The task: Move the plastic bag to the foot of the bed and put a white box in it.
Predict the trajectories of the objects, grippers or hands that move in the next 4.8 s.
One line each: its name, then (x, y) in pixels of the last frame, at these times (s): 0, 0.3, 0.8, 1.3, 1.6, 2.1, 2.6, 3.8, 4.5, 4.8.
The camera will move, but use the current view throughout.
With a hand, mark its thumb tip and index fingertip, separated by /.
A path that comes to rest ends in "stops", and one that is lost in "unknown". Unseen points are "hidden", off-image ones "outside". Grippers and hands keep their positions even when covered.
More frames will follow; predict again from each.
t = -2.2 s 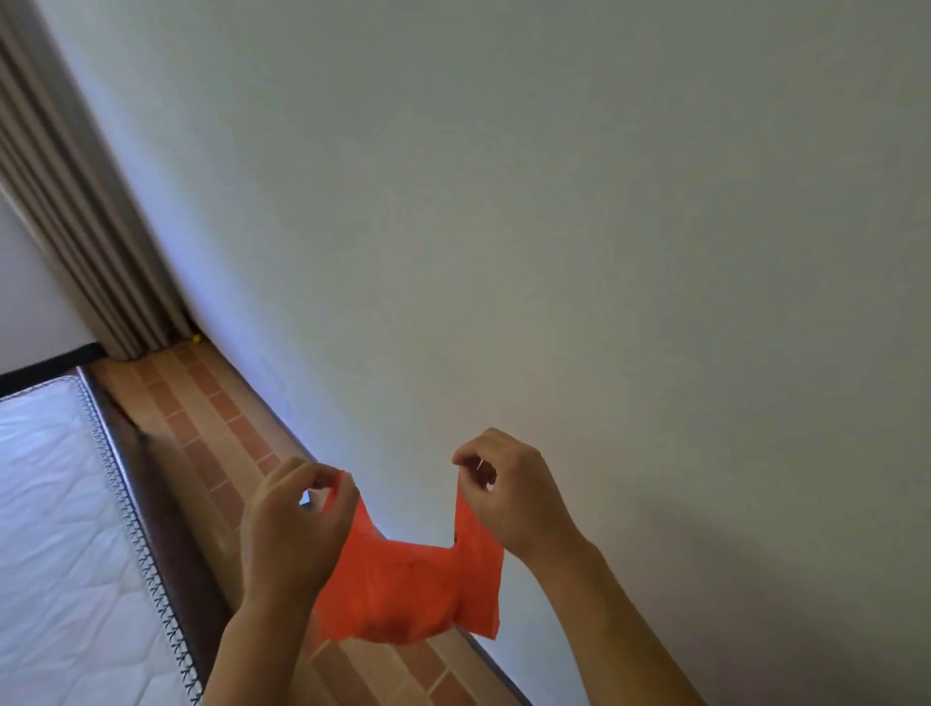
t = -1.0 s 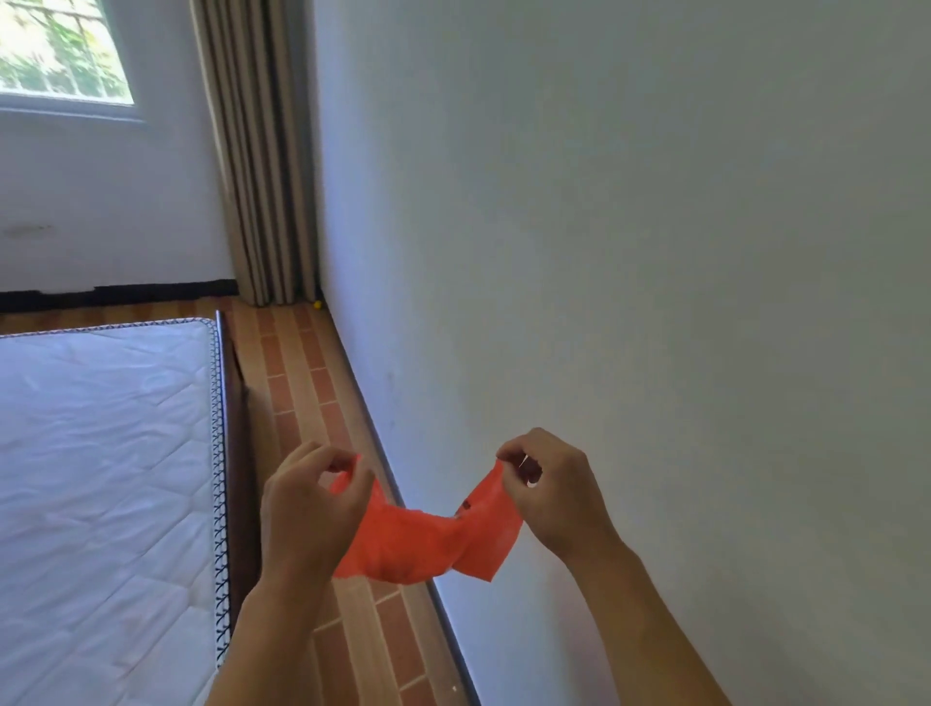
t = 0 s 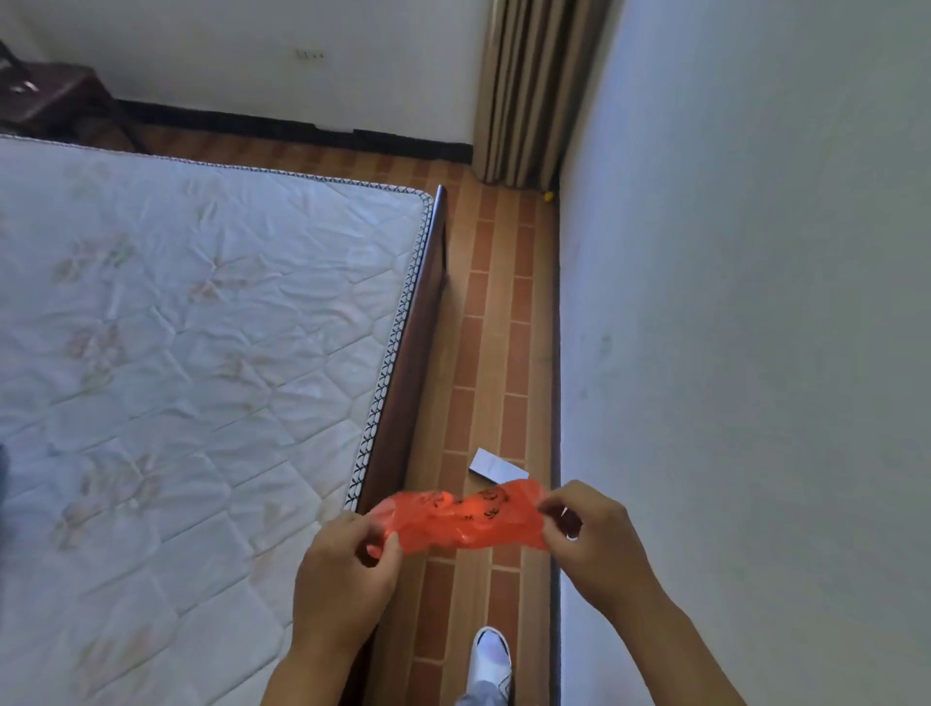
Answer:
red plastic bag: (458, 520) (474, 513) (479, 540) (469, 533) (457, 536) (460, 536) (474, 533) (468, 528) (479, 535) (481, 551)
left hand: (393, 539)/(391, 549) (423, 516)/(419, 523) (445, 516)/(435, 521) (443, 518)/(432, 524) (431, 513)/(426, 522) (459, 520)/(457, 500) (440, 537)/(440, 508) (450, 539)/(435, 500) (467, 533)/(467, 501) (470, 550)/(471, 511)
right hand: (545, 522)/(534, 517) (534, 520)/(526, 515) (531, 529)/(524, 524) (507, 526)/(505, 524) (499, 518)/(500, 510) (475, 524)/(484, 497) (503, 527)/(518, 501) (495, 521)/(498, 493) (473, 569)/(476, 543) (471, 603)/(477, 598)

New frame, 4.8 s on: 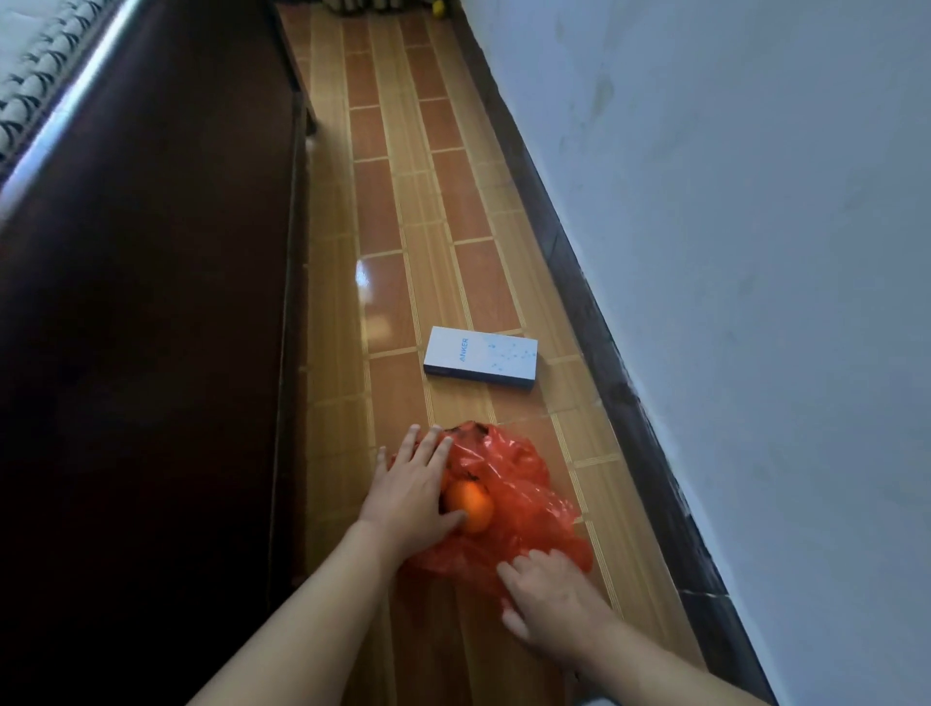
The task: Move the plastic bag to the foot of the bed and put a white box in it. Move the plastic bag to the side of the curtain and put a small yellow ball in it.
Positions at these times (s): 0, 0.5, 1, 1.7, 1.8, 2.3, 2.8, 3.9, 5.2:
red plastic bag: (495, 502) (481, 494) (483, 488) (492, 476) (492, 477) (471, 502) (461, 500) (459, 472) (445, 455)
white box: (480, 355) (480, 355) (480, 355) (476, 357) (478, 354) (488, 398) (481, 474) (464, 442) (468, 450)
left hand: (470, 508)/(448, 427) (434, 514)/(426, 439) (428, 489)/(403, 438) (410, 467)/(390, 416) (405, 467)/(391, 428) (372, 460)/(383, 452) (387, 447)/(396, 438) (382, 445)/(373, 415) (318, 480)/(320, 491)
right hand: (509, 626)/(517, 609) (526, 484)/(500, 441) (529, 460)/(523, 402) (519, 389)/(515, 339) (517, 390)/(519, 344) (527, 459)/(530, 395) (513, 517)/(520, 449) (532, 400)/(554, 364) (574, 388)/(563, 389)

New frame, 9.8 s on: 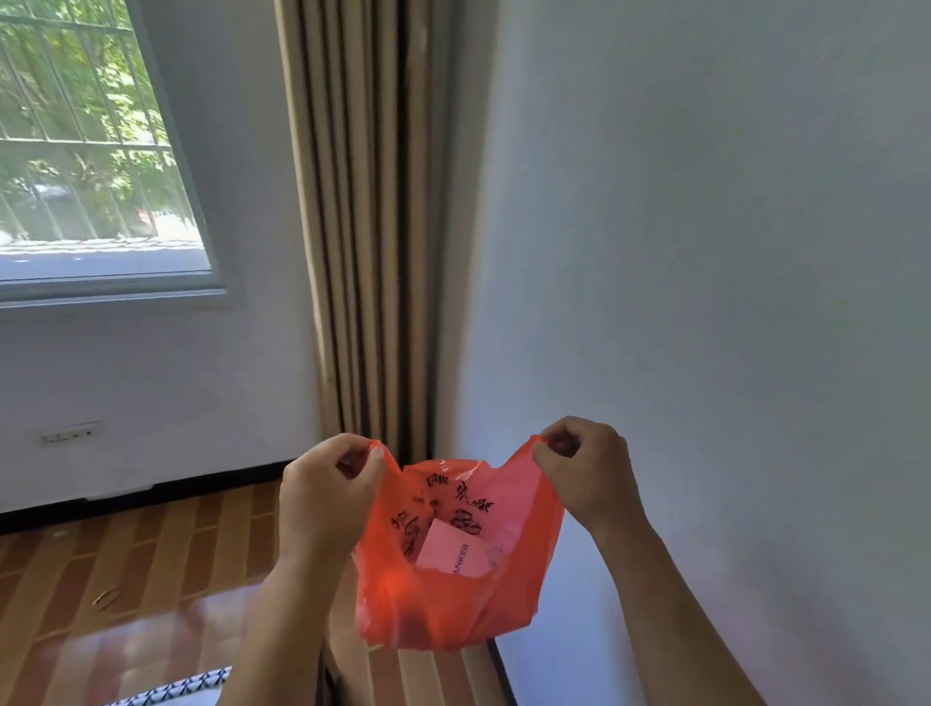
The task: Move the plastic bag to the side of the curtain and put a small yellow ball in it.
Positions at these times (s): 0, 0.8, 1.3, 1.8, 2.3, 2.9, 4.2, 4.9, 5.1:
red plastic bag: (454, 556) (387, 401) (320, 368) (329, 351) (320, 345) (325, 373) (356, 496) (359, 517) (363, 519)
white box: (458, 550) (390, 432) (308, 390) (334, 378) (324, 373) (332, 406) (351, 506) (363, 521) (363, 521)
left hand: (375, 451)/(383, 453) (310, 354)/(316, 351) (242, 354)/(247, 351) (255, 311)/(260, 310) (263, 327)/(267, 325) (287, 387)/(291, 377) (330, 493)/(330, 494) (344, 518)/(337, 507) (354, 526)/(339, 510)
right hand: (540, 445)/(538, 449) (422, 321)/(421, 323) (360, 307)/(361, 308) (362, 285)/(362, 285) (356, 301)/(357, 301) (354, 355)/(355, 354) (372, 473)/(371, 472) (375, 507)/(371, 498) (380, 516)/(380, 494)

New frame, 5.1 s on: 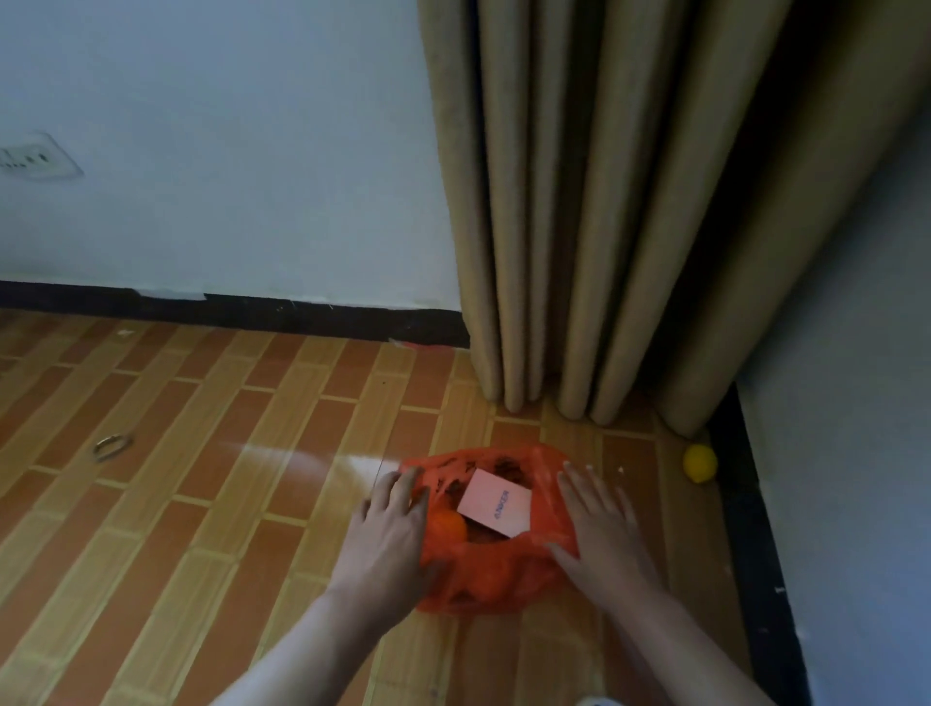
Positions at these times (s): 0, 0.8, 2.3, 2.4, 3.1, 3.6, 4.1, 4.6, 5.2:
red plastic bag: (490, 527) (484, 509) (504, 538) (506, 536) (526, 524) (507, 526) (503, 528) (515, 531) (507, 532)
small yellow ball: (700, 463) (700, 463) (700, 463) (700, 463) (676, 469) (657, 473) (495, 497) (521, 542) (518, 553)
left hand: (452, 551)/(430, 477) (491, 539)/(465, 490) (485, 594)/(452, 483) (490, 583)/(455, 475) (542, 524)/(521, 455) (494, 519)/(475, 472) (449, 522)/(435, 469) (471, 531)/(463, 484) (429, 522)/(412, 490)
right hand: (544, 532)/(561, 466) (495, 499)/(503, 429) (547, 579)/(543, 464) (546, 578)/(550, 461) (674, 483)/(677, 427) (649, 479)/(654, 447) (495, 512)/(478, 469) (519, 561)/(505, 511) (580, 503)/(596, 460)

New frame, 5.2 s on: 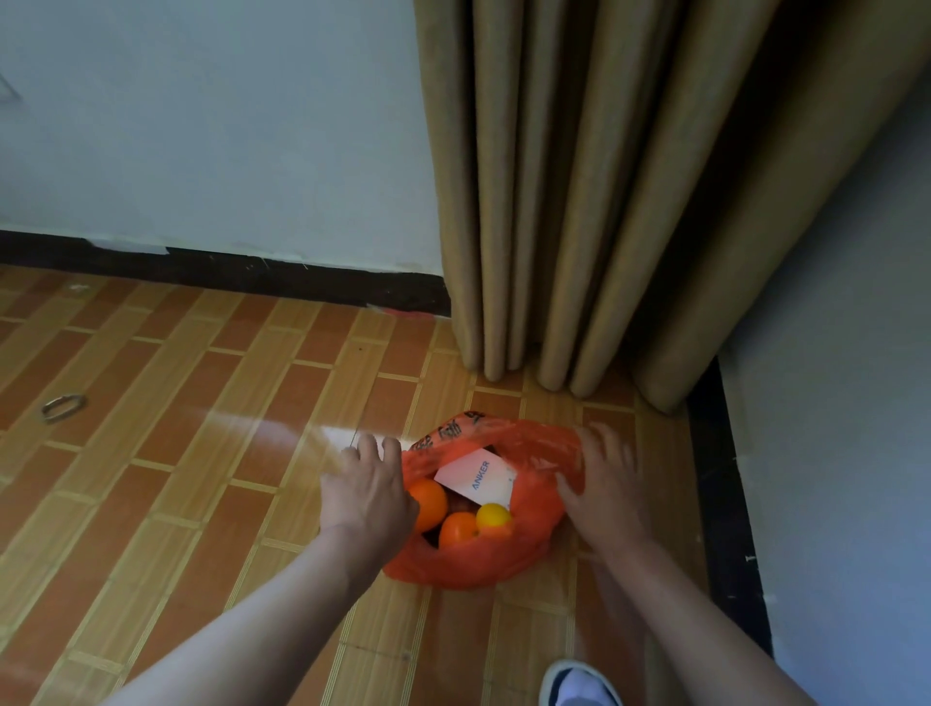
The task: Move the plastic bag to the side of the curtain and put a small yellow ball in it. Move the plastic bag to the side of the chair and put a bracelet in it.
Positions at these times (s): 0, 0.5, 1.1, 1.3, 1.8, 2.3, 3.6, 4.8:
red plastic bag: (483, 499) (477, 495) (458, 459) (449, 428) hidden hidden hidden hidden
white box: (477, 477) (477, 477) (485, 475) (491, 455) (443, 318) hidden hidden hidden
small yellow ball: (493, 520) (493, 520) (482, 493) (476, 477) hidden hidden hidden hidden
left hand: (402, 488)/(385, 456) (413, 447)/(420, 438) (397, 401)/(400, 392) (358, 383)/(363, 373) unknown
right hand: (558, 472)/(576, 429) (545, 450)/(542, 431) (532, 378)/(524, 362) (539, 352)/(530, 335) unknown

